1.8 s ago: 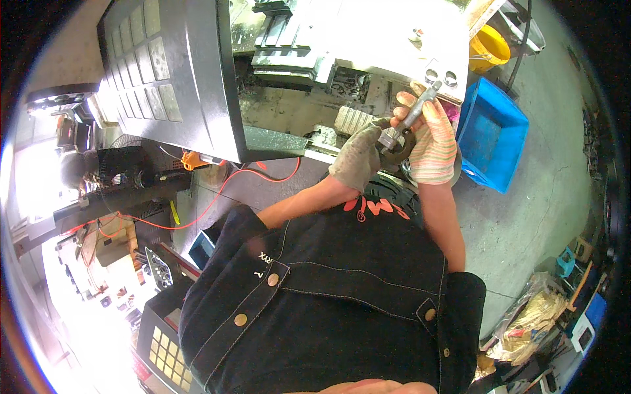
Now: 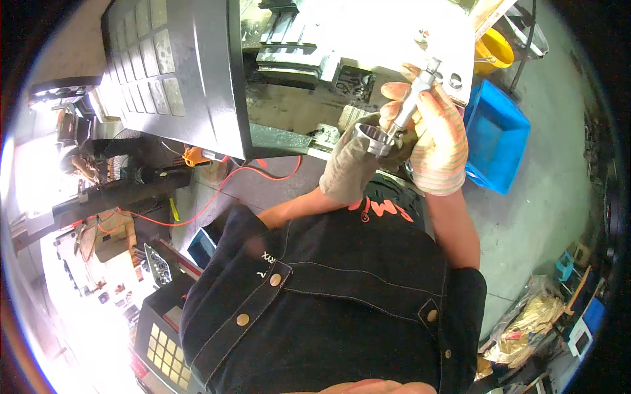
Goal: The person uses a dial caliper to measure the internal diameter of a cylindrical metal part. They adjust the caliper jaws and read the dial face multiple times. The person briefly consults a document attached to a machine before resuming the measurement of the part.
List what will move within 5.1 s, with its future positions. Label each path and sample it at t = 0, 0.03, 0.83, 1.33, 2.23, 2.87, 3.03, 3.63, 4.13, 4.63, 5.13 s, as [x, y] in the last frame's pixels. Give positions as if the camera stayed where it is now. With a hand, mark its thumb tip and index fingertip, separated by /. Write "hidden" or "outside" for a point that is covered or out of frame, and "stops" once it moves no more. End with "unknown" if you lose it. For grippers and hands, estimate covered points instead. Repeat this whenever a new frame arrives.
cylindrical metal ring: [373, 139] [371, 138] [367, 142] [369, 141] [371, 138] [373, 138] [374, 137] [379, 138] [382, 133] [385, 137] [385, 139]
left hand: [365, 137]/[385, 118] [363, 137]/[383, 118] [356, 142]/[378, 116] [360, 133]/[385, 122] [384, 141]/[384, 119] [390, 152]/[387, 125] [391, 152]/[390, 129] [395, 159]/[393, 124] [395, 147]/[393, 126] [396, 149]/[398, 137] [398, 147]/[399, 137]
right hand: [434, 93]/[406, 72] [433, 92]/[404, 72] [412, 89]/[390, 71] [425, 86]/[396, 72] [416, 88]/[401, 75] [416, 92]/[403, 81] [418, 93]/[406, 81] [425, 94]/[414, 84] [424, 94]/[415, 86] [430, 101]/[421, 93] [432, 105]/[423, 95]

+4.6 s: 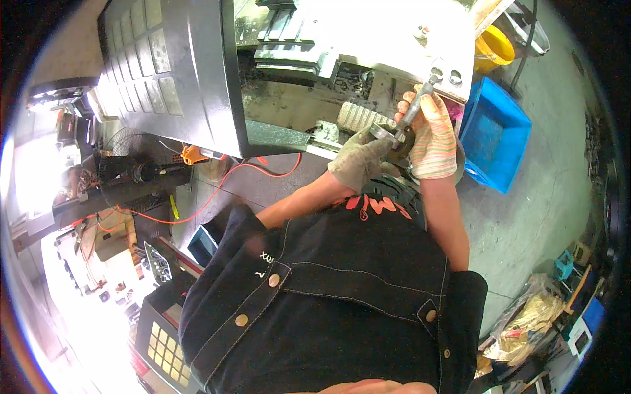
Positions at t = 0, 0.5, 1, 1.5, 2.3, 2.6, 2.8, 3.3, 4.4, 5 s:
left hand: [395, 147]/[397, 135] [396, 144]/[397, 135] [395, 144]/[396, 138] [395, 144]/[397, 139] [394, 145]/[397, 138] [394, 145]/[396, 139] [394, 144]/[397, 138] [394, 145]/[397, 137] [393, 148]/[396, 140] [379, 134]/[398, 140]

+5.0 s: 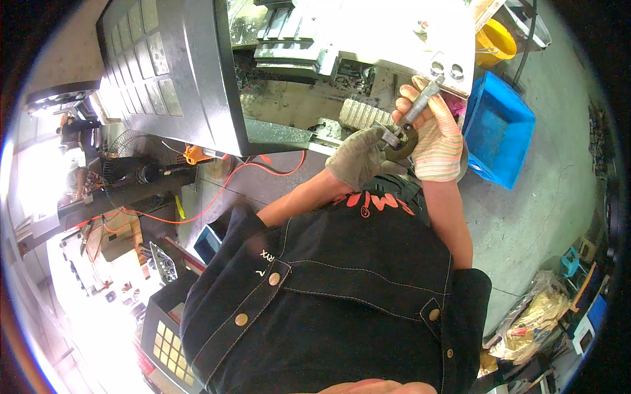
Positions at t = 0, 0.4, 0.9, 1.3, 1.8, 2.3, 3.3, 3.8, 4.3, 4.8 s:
cylindrical metal ring: [386, 135] [388, 135] [373, 133] [347, 137] [320, 148] [320, 151] [197, 189] [169, 204] [147, 193] [112, 176]
micrometer: [409, 118] [409, 118] [403, 124] [380, 125] [396, 47] hidden hidden hidden hidden hidden
left hand: [379, 129]/[399, 135] [398, 162]/[402, 148] [384, 137]/[385, 130] [349, 136]/[350, 127] [322, 146]/[325, 140] [327, 152]/[331, 144] [193, 198]/[203, 175] [166, 204]/[170, 195] [146, 196]/[146, 188] [112, 180]/[112, 172]
right hand: [437, 97]/[417, 83] [436, 97]/[416, 84] [423, 106]/[410, 97] [397, 112]/[386, 105] [404, 26]/[403, 30] [409, 39]/[413, 35] [131, 78]/[122, 40] unknown

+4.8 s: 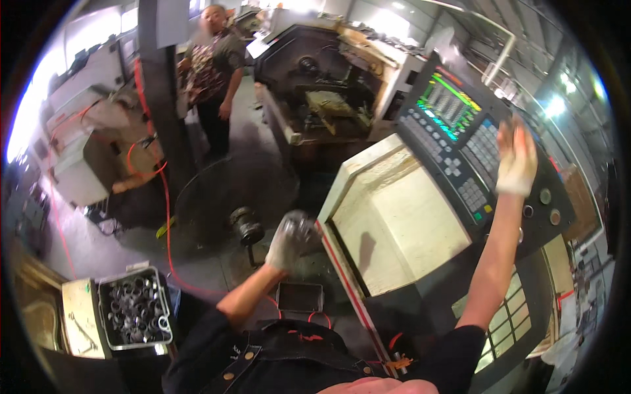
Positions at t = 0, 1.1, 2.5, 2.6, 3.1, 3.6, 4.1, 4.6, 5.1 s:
cylindrical metal ring: [299, 227] [317, 304] [394, 384] [400, 385] outside outside outside outside outside
dial caliper: hidden [309, 334] outside outside outside [558, 353] [554, 350] [563, 355] [562, 352]
left hand: [297, 233]/[301, 221] [307, 302]/[325, 299] [386, 383]/[398, 380] [394, 386]/[405, 385] outside/[430, 388] outside outside outside outside/[458, 392]
right hand: [519, 128]/[513, 117] [302, 341]/[301, 341] outside outside outside [555, 352]/[555, 352] [552, 351]/[557, 349] [560, 353]/[557, 353] [560, 349]/[558, 352]

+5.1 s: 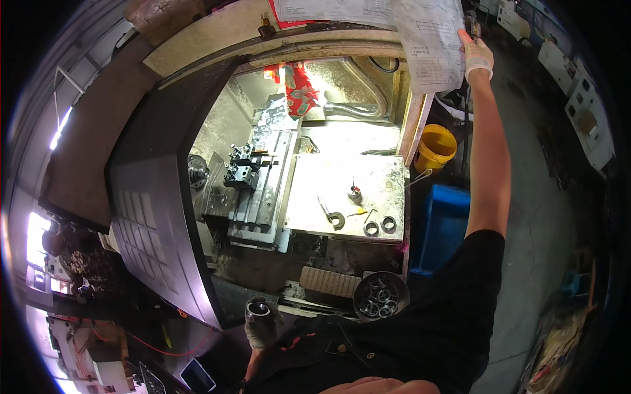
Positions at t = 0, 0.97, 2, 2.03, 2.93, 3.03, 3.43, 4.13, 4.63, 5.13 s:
dial caliper: [474, 30] [475, 33] [476, 34] [476, 34] [479, 36] [480, 36] [482, 39] [484, 39] stops
right hand: [458, 30]/[472, 39] [458, 34]/[466, 40] [461, 36]/[465, 46] [461, 36]/[466, 45] [462, 37]/[465, 44] [461, 38]/[466, 44] [462, 39]/[467, 47] [465, 39]/[469, 48] stops

